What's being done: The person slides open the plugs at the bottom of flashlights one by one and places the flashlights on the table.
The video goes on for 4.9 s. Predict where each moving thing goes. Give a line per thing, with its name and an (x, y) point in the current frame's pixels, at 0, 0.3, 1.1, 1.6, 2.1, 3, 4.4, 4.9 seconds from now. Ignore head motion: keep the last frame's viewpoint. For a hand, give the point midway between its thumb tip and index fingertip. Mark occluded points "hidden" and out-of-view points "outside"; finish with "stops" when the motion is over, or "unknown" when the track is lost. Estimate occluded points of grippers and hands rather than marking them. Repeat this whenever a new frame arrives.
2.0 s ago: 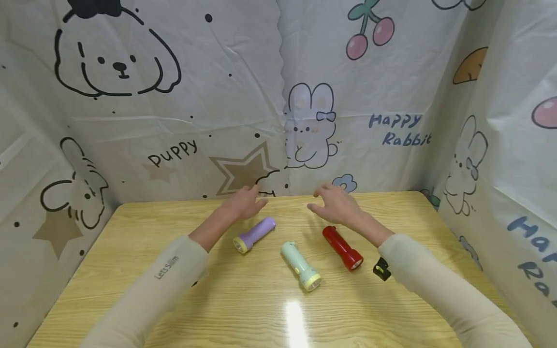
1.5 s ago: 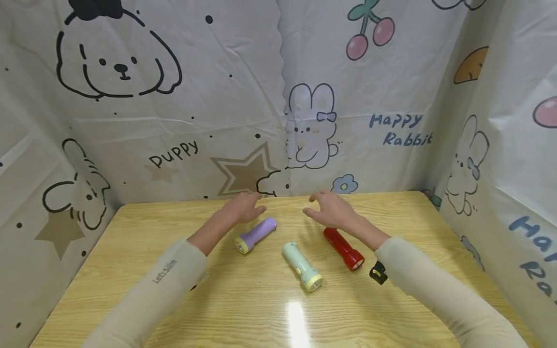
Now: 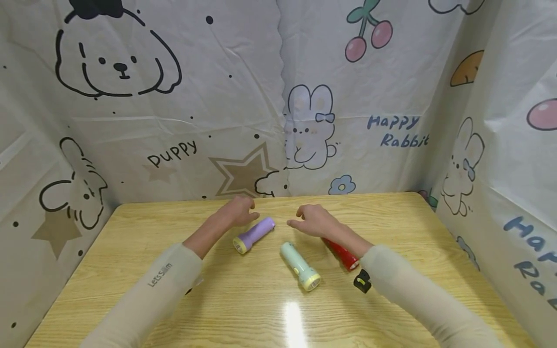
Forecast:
left hand: (251, 209) (252, 209) (251, 214) (251, 216) (251, 217) (251, 219) (257, 220) (260, 226)
right hand: (287, 217) (282, 217) (274, 223) (270, 227) (268, 235) (265, 230) stops

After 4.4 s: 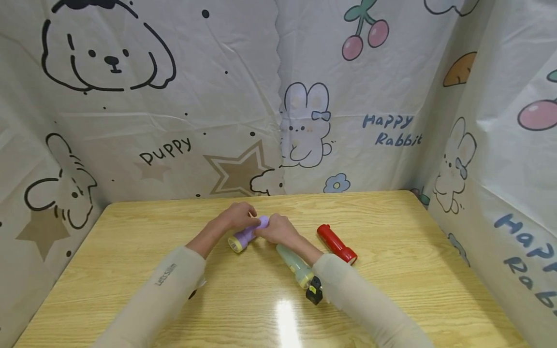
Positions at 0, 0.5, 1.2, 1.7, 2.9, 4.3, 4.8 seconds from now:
purple flashlight with yellow rim: (248, 234) (248, 234) (252, 230) (255, 224) (260, 216) (262, 211) (261, 211)
left hand: (253, 218) (256, 224) (253, 219) (254, 212) (254, 200) stops
right hand: (257, 232) (258, 231) (256, 227) (253, 220) (256, 209) (256, 205) (257, 204)

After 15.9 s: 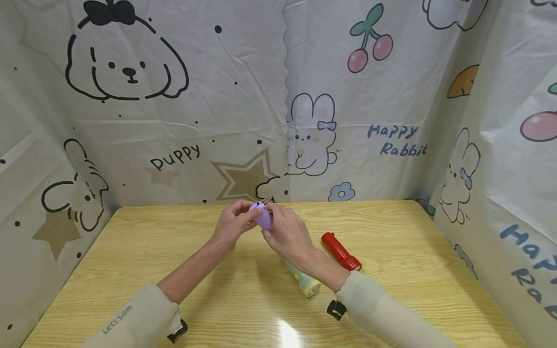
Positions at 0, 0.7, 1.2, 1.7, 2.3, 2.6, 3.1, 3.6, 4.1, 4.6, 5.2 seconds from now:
purple flashlight with yellow rim: (268, 226) (268, 229) (268, 230) (269, 233) (266, 235) (266, 236) (264, 238) (262, 241) (260, 244) (259, 246) (258, 249)
left hand: (256, 208) (255, 210) (255, 212) (254, 215) (253, 216) (252, 215) (252, 216) (251, 216) (250, 219) stops
right hand: (261, 217) (259, 219) (259, 222) (259, 226) (256, 230) (255, 230) (254, 232) (253, 234) (252, 236) (252, 238) (252, 240)

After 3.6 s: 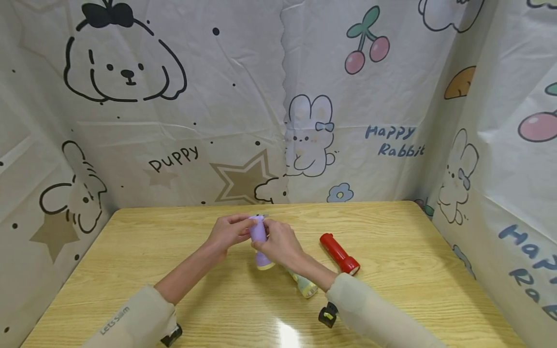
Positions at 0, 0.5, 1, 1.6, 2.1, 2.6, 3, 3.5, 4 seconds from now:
purple flashlight with yellow rim: (260, 243) (259, 245) (258, 247) (257, 250) (256, 253) (253, 255) stops
left hand: (249, 218) (248, 221) (249, 221) (250, 224) (249, 226) (248, 228) (248, 229) stops
right hand: (252, 235) (251, 237) (251, 239) (250, 242) (248, 245) (247, 247) (247, 249) stops

